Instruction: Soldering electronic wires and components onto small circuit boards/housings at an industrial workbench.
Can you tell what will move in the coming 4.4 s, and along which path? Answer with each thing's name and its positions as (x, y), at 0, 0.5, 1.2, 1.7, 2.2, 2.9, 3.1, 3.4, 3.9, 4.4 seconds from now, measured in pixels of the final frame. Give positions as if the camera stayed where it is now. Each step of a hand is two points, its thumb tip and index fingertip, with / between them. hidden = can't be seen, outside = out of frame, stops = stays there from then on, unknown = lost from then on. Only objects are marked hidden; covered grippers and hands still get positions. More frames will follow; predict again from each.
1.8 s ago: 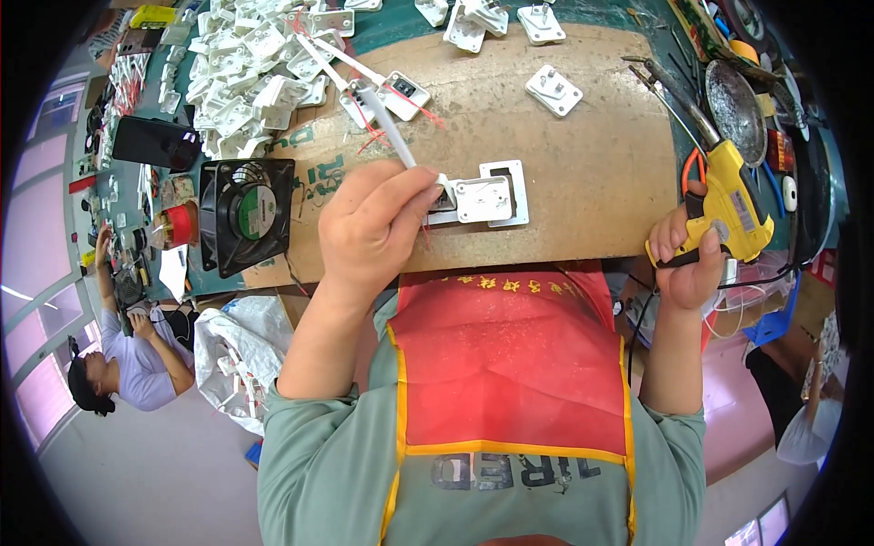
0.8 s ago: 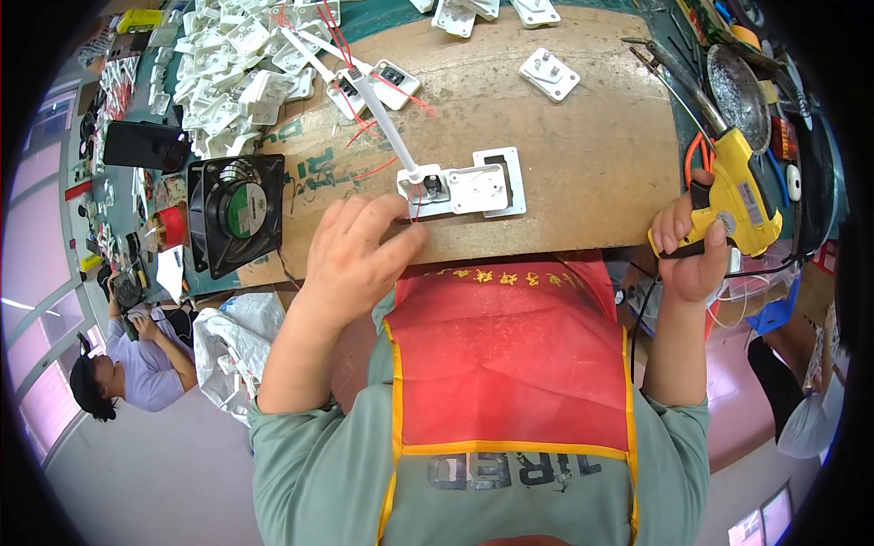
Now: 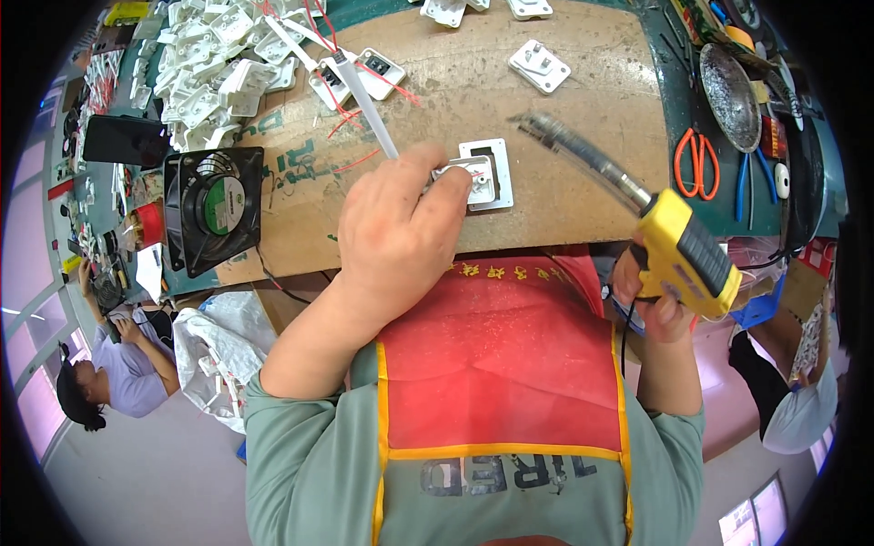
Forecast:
yellow soldering gun: (666, 225) (632, 243) (630, 239) (632, 239) (633, 239) (659, 245) (648, 244) (636, 244) stops
right hand: (671, 313)/(639, 221) (634, 333)/(613, 256) (634, 326)/(619, 250) (637, 324)/(622, 248) (635, 327)/(619, 252) (658, 333)/(633, 248) (652, 342)/(626, 257) (642, 338)/(619, 257) (637, 332)/(617, 253) (643, 337)/(622, 251)

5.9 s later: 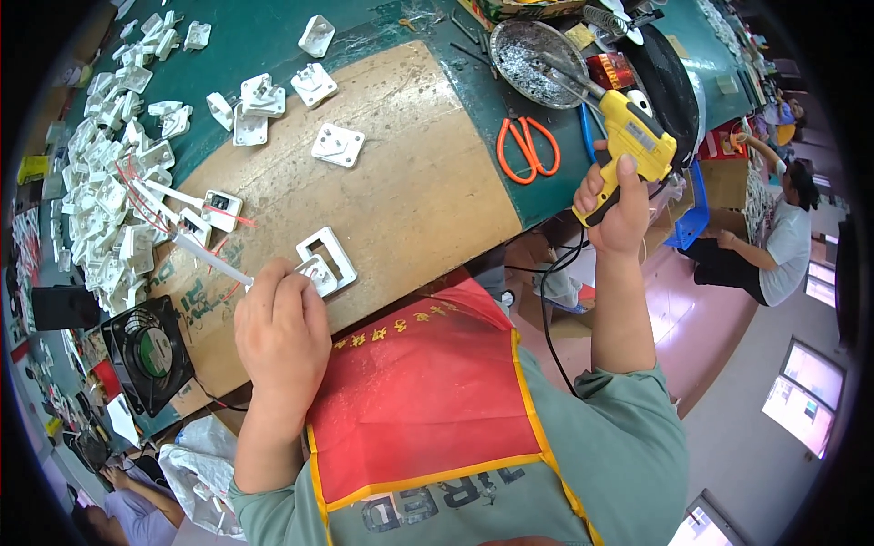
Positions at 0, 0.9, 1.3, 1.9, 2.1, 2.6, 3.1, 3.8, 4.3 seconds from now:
yellow soldering gun: (621, 120) (630, 135) (566, 171) (536, 184) (534, 189) (537, 190) (540, 192) (523, 238) (503, 264)
white switch housing with stem and red wires: (246, 280) (257, 278) (266, 284) stops
left hand: (306, 292)/(303, 281) (310, 289)/(307, 280) (281, 332)/(278, 322) (285, 330)/(281, 320) (280, 322)/(265, 311) (292, 299)/(280, 291) (282, 274)/(257, 270) (280, 321)/(279, 308) (282, 311)/(278, 291)
right hand: (627, 158)/(597, 147) (630, 189)/(593, 148) (573, 242)/(526, 182) (547, 262)/(498, 201) (543, 269)/(495, 205) unknown

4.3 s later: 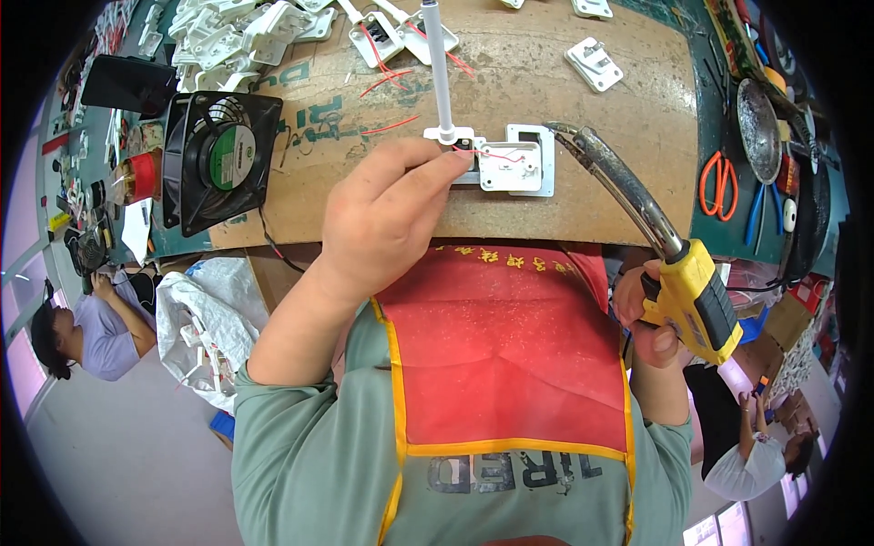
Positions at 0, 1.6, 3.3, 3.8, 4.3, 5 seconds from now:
yellow soldering gun: (686, 272) (608, 271) (619, 278) (633, 288) (654, 290) (692, 277)
left hand: (442, 181)/(464, 157) (438, 176)/(441, 169) stops
right hand: (665, 349)/(641, 251) (573, 326)/(585, 320) (586, 357)/(592, 341) (594, 360)/(596, 328) (627, 358)/(610, 306) (662, 347)/(644, 255)

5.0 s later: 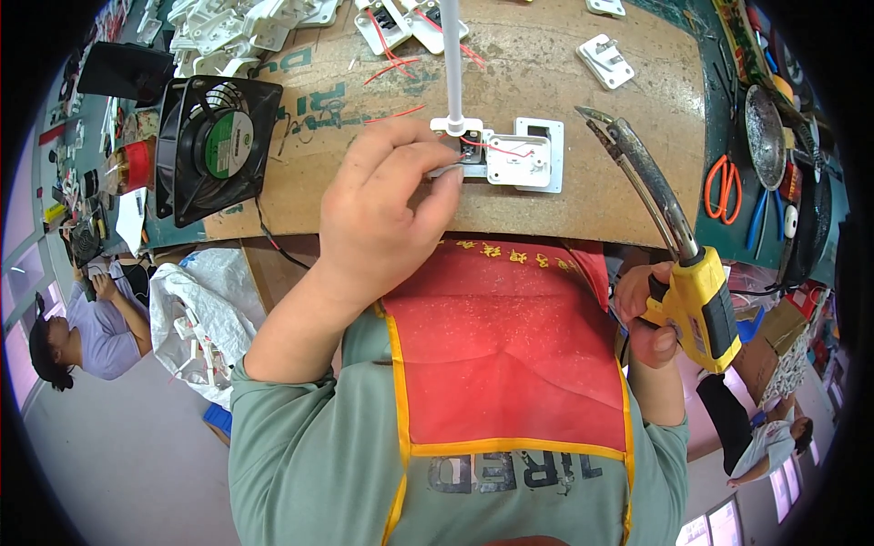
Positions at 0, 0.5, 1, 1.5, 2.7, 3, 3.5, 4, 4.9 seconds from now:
yellow soldering gun: (696, 280) (676, 285) (635, 300) (626, 293) (614, 263) (619, 268) (629, 284) (635, 291) (663, 297)
short red wire: (395, 116) (405, 114) (409, 114) (444, 165) (459, 158) (460, 157) (459, 157) (459, 160) (460, 166)
left hand: (442, 173)/(445, 161) (403, 119)/(395, 113) (399, 115)/(388, 107) (429, 179)/(425, 166) (448, 172)/(449, 169) stops
right hand: (665, 349)/(649, 255) (650, 359)/(634, 262) (609, 366)/(606, 326) (594, 363)/(591, 319) (589, 331)/(591, 322) (598, 336)/(592, 322) (605, 348)/(595, 322) (610, 359)/(600, 325) (643, 366)/(624, 284)

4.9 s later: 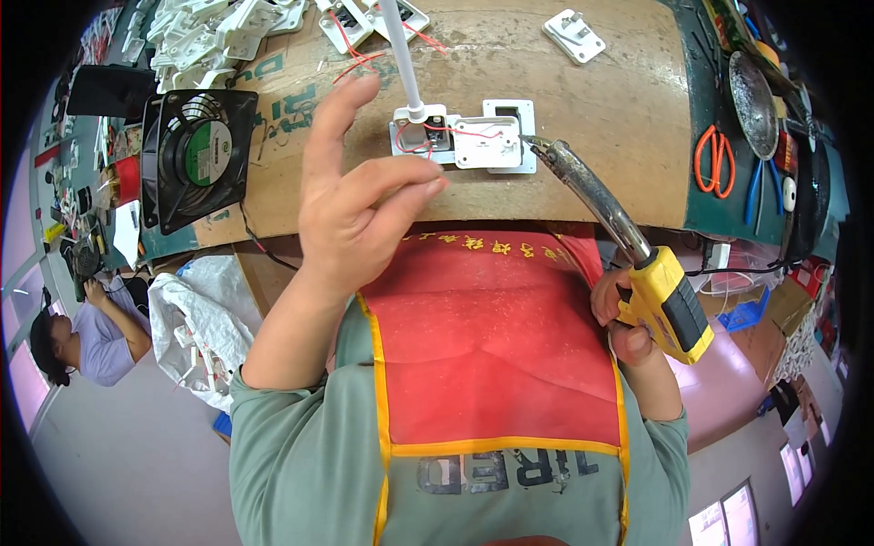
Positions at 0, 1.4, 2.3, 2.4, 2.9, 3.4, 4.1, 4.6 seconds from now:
yellow soldering gun: (657, 277) (631, 279) (631, 279) (637, 283) (631, 278) (629, 279) (670, 291) (624, 277)
short red wire: (429, 154) (491, 154) stops
left hand: (426, 184)/(427, 169) (477, 155)/(475, 148) stops
right hand: (639, 351)/(615, 267) (602, 338)/(600, 317) (600, 342)/(599, 309) (604, 343)/(603, 308) (597, 341)/(601, 300) (600, 338)/(598, 311) (635, 361)/(631, 283) (594, 330)/(605, 333)

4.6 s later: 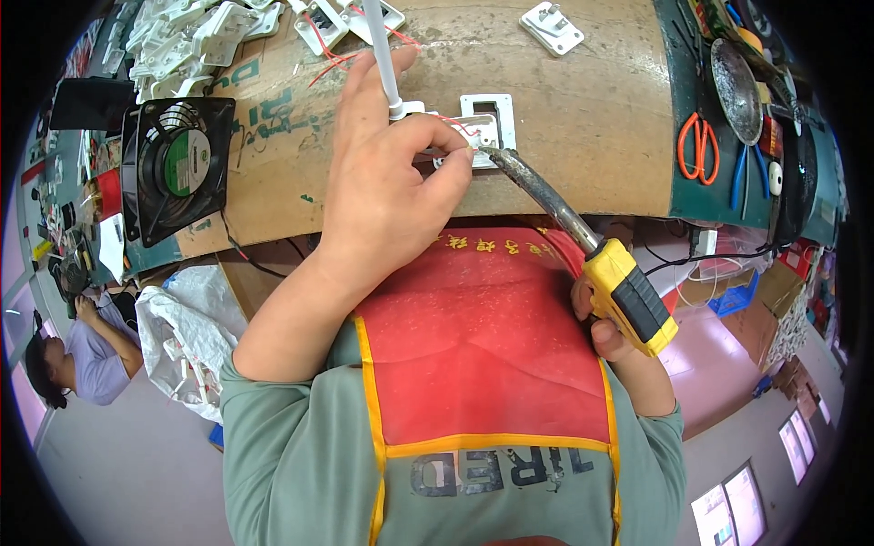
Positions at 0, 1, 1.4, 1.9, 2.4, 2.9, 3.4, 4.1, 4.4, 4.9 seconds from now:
yellow soldering gun: (610, 268) (799, 292) (787, 205) (741, 135) (740, 137) (740, 150) (738, 141) stops
white switch housing with stem and red wires: (402, 111) (402, 111) (402, 111) (402, 111) (403, 128) (364, 115) (141, 380) hidden hidden hidden
white plastic plug cover: (477, 138) (477, 138) (477, 138) (477, 138) (477, 138) (448, 114) (138, 353) hidden hidden hidden
white plastic plug cover: (552, 27) (552, 27) (552, 27) (552, 27) (552, 27) (552, 27) (552, 27) (552, 27) (522, 60) (460, 137)
short red wire: (472, 150) (459, 154) (461, 154) (462, 152) (443, 157) hidden hidden hidden hidden hidden
left hand: (453, 154)/(449, 149) (441, 157)/(435, 157) (443, 159)/(437, 159) (446, 160)/(440, 151) (438, 182)/(436, 98) (439, 169)/(401, 97) (144, 347)/(134, 353) (515, 50)/(570, 20) (542, 59)/(576, 47) (431, 171)/(450, 120)
right hand: (583, 323)/(595, 325) (765, 294)/(771, 228) (763, 233)/(755, 192) (735, 200)/(696, 136) (732, 193)/(692, 129) (731, 185)/(690, 179) (731, 180)/(695, 127) (723, 201)/(691, 137) stops

